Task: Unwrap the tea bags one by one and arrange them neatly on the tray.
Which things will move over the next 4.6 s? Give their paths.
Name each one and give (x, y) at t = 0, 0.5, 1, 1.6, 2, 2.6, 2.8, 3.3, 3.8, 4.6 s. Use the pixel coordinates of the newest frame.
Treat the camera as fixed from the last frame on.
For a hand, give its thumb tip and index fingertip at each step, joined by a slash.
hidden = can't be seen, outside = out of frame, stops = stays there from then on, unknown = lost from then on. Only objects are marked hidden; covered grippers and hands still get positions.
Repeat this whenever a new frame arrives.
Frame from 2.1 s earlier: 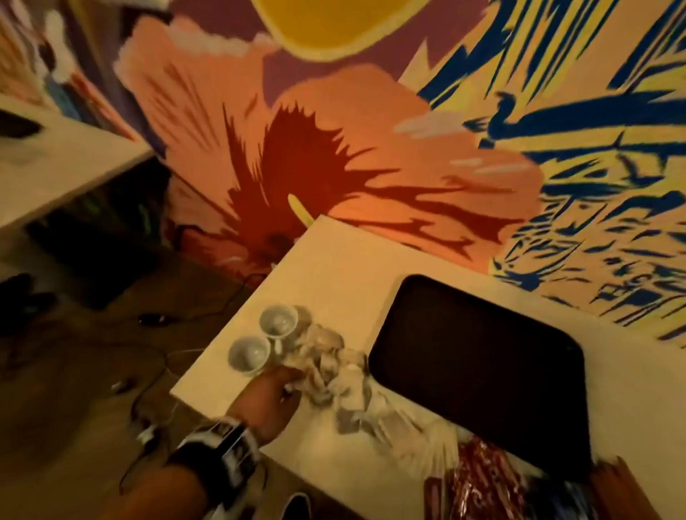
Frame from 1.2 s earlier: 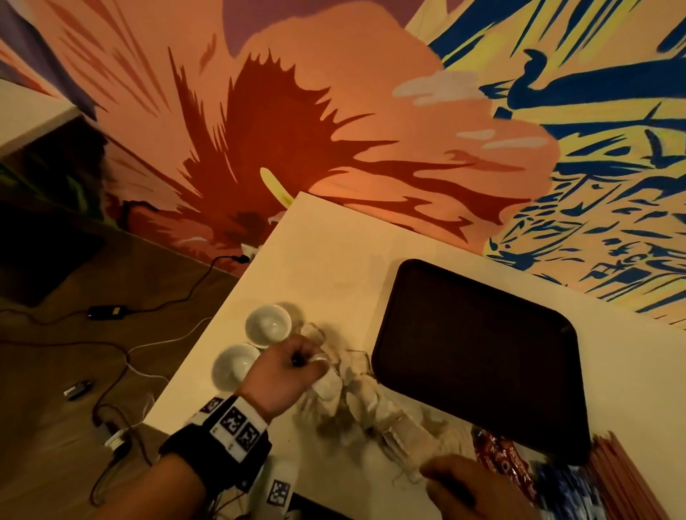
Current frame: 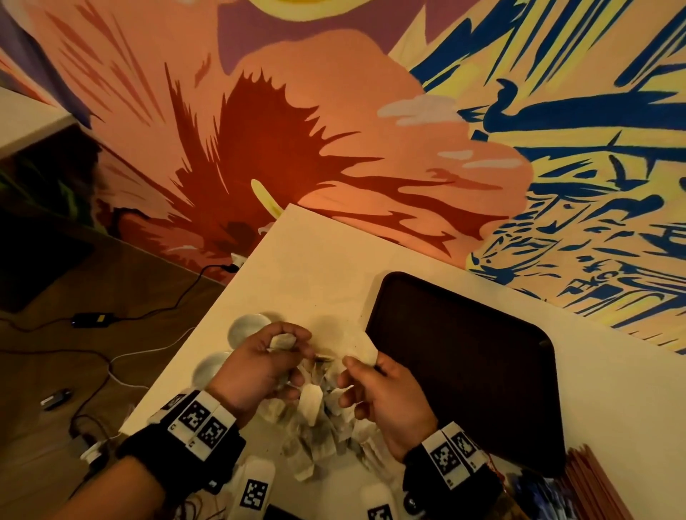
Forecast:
white tea bag: (359, 346) (343, 338) (378, 334) (398, 350) (409, 313) (399, 281) stops
white tea bag: hidden hidden hidden hidden hidden hidden hidden (381, 289) (400, 303) (424, 312)
bunch of white tea bags: (292, 354) (314, 380) (303, 346) (373, 343) (371, 318) (365, 303) (367, 299) (365, 290) (378, 299) (360, 300)
left hand: (308, 359)/(311, 339) (333, 388)/(339, 391) (326, 331)/(330, 330) (396, 353)/(399, 352) (393, 315)/(394, 317) (377, 303)/(376, 300) (377, 293)/(376, 293) (387, 294)/(375, 279) (402, 312)/(398, 293) (379, 310)/(374, 304)
right hand: (346, 360)/(340, 360) (332, 358)/(324, 360) (360, 349)/(360, 343) (389, 341)/(387, 336) (405, 306)/(404, 306) (396, 275)/(399, 275) (396, 274)/(399, 273) (387, 281)/(387, 279) (398, 293)/(398, 283) (422, 309)/(422, 308)

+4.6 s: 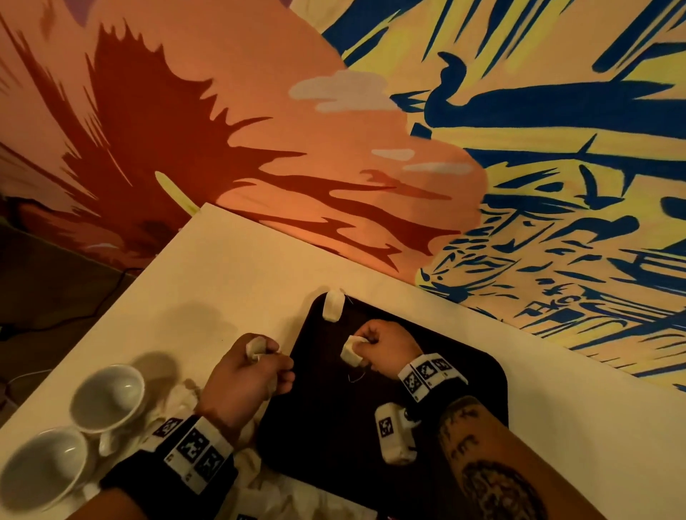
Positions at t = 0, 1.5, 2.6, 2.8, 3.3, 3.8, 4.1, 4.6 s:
white tea bag: (354, 351) (350, 307) stops
white tea bag: hidden (279, 365) (314, 404) (340, 382) (354, 339) (366, 318) (365, 313) hidden
bunch of white tea bags: (258, 350) (267, 349) (275, 382) (279, 370) (268, 370) (270, 360) (269, 362) (266, 364)
left hand: (285, 362)/(279, 354) (281, 351)/(276, 336) (307, 412)/(295, 350) (301, 381)/(298, 357) (287, 369)/(287, 359) (288, 360)/(288, 349) stops
right hand: (352, 346)/(353, 345) (316, 317)/(319, 322) (313, 393)/(314, 383) (341, 369)/(341, 366) (354, 331)/(362, 330) (367, 310)/(376, 309) (363, 308)/(377, 307) (327, 293)/(326, 289)

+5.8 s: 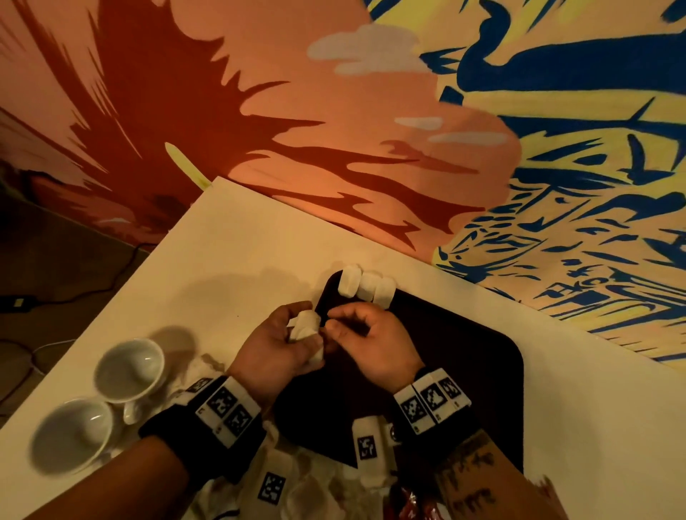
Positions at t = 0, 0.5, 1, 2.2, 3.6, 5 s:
white tea bag: (305, 327) (301, 350) (330, 360) (335, 333) (340, 289) (340, 289)
white tea bag: hidden hidden (296, 369) (306, 329) (292, 326) (323, 393)
left hand: (321, 339)/(315, 310) (328, 394)/(311, 341) (328, 407)/(300, 374) (334, 337)/(330, 325) (292, 326)/(282, 296) (308, 381)/(306, 340)
right hand: (325, 322)/(325, 317) (313, 362)/(313, 372) (333, 354)/(337, 365) (338, 317)/(341, 307) (301, 302)/(300, 303) (322, 376)/(318, 376)

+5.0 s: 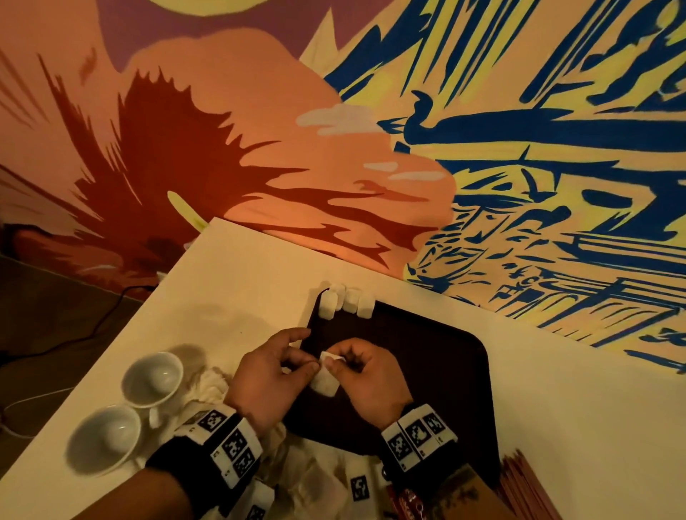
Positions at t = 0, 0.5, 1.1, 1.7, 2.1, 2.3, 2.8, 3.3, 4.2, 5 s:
white tea bag: (327, 374) (341, 333) (344, 309) stops
white tea bag: hidden hidden hidden hidden hidden hidden (245, 407) (267, 404) (282, 366) (334, 370)
bunch of white tea bags: hidden hidden hidden (240, 410) (240, 435) (238, 432) (217, 424) (211, 437) (212, 441) (270, 406)
left hand: (315, 363)/(311, 330) (294, 371)/(296, 353) (289, 370)/(295, 356) (241, 410)/(247, 390) (239, 454)/(246, 412) (238, 428)/(244, 410) (251, 422)/(244, 396) (221, 405)/(235, 376) (248, 385)/(246, 373) (295, 364)/(297, 365)
right hand: (325, 357)/(323, 356) (341, 330)/(347, 329) (344, 303)/(347, 297) (313, 414)/(312, 402) (305, 428)/(309, 410) (305, 423)/(306, 409) (238, 427)/(237, 396) (256, 410)/(250, 405) (281, 371)/(277, 370) (339, 353)/(336, 351)

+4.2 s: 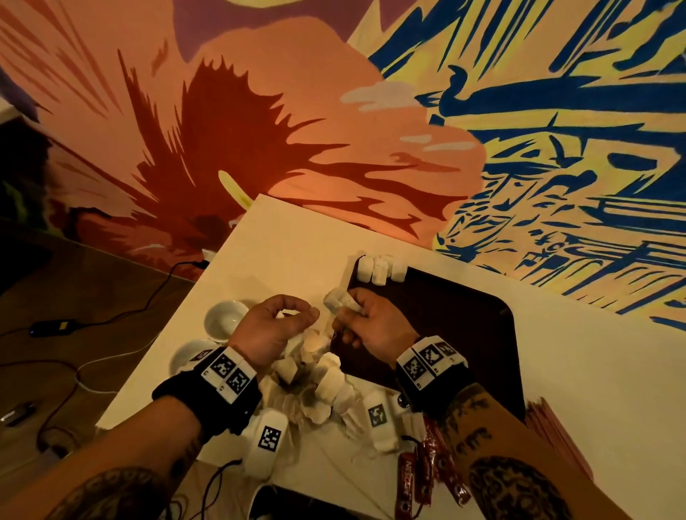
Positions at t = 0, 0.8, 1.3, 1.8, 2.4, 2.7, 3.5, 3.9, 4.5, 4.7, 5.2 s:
white tea bag: (341, 302) (381, 311) (401, 289) (396, 275) stops
white tea bag: hidden hidden hidden (336, 308) (345, 307) (358, 280) (360, 329) (362, 306) (362, 281) (362, 277) (365, 273)
white tea bag: hidden hidden hidden hidden hidden hidden hidden hidden (323, 304) (326, 293) (338, 280)
bunch of white tea bags: (292, 354) (330, 337) (333, 318) (338, 311) (343, 317) (327, 323) (330, 322) (318, 325) (322, 310) (322, 305) (322, 314)
left hand: (319, 310)/(312, 307) (348, 305)/(350, 306) (334, 283)/(340, 290) (334, 272)/(342, 281) (343, 267)/(347, 284) (340, 283)/(340, 285) (359, 313)/(359, 315) (321, 307)/(325, 301) (324, 299)/(321, 287) (327, 288)/(322, 286) (333, 283)/(326, 284)
right hand: (339, 307)/(336, 306) (383, 299)/(380, 298) (398, 282)/(400, 282) (394, 266)/(397, 265) (342, 300)/(346, 299) (358, 281)/(369, 281) (356, 307)/(360, 309) (363, 293)/(364, 291) (363, 271)/(366, 267) (353, 261)/(357, 264) (351, 278)/(352, 278)

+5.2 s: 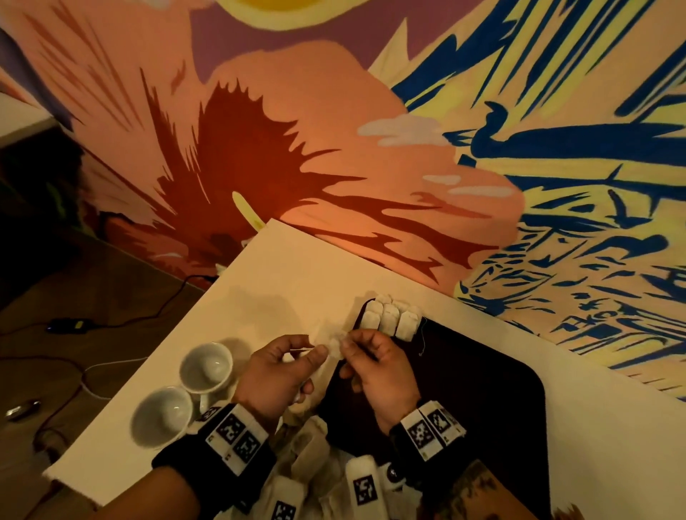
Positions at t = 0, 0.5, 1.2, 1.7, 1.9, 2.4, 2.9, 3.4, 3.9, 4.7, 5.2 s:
white tea bag: (328, 343) (320, 385) (376, 365) (386, 332) stops
white tea bag: hidden hidden (282, 359) (305, 354) (313, 353) (321, 346) (363, 379) (399, 365) (404, 338) stops
white tea bag: hidden hidden hidden hidden hidden hidden hidden hidden (314, 366) (324, 385) (360, 388)
bunch of white tea bags: (303, 384) (292, 380) (278, 375) hidden hidden hidden hidden hidden hidden hidden hidden
left hand: (322, 346)/(314, 345) (313, 369)/(313, 373) (280, 359)/(288, 342) (303, 353)/(298, 337) (311, 349)/(300, 332) (318, 344)/(313, 325) (312, 371)/(307, 387) (292, 388)/(304, 368) (328, 364)/(320, 337) (332, 383)/(321, 332) (285, 458)/(276, 389)
right hand: (343, 342)/(345, 343) (321, 364)/(323, 342) (375, 354)/(378, 352) (388, 322)/(391, 322) (387, 316)/(394, 308) (329, 339)/(329, 341) (370, 368)/(367, 364) (400, 356)/(403, 355) (407, 328)/(411, 324) (324, 381)/(325, 380) (361, 378)/(364, 372)

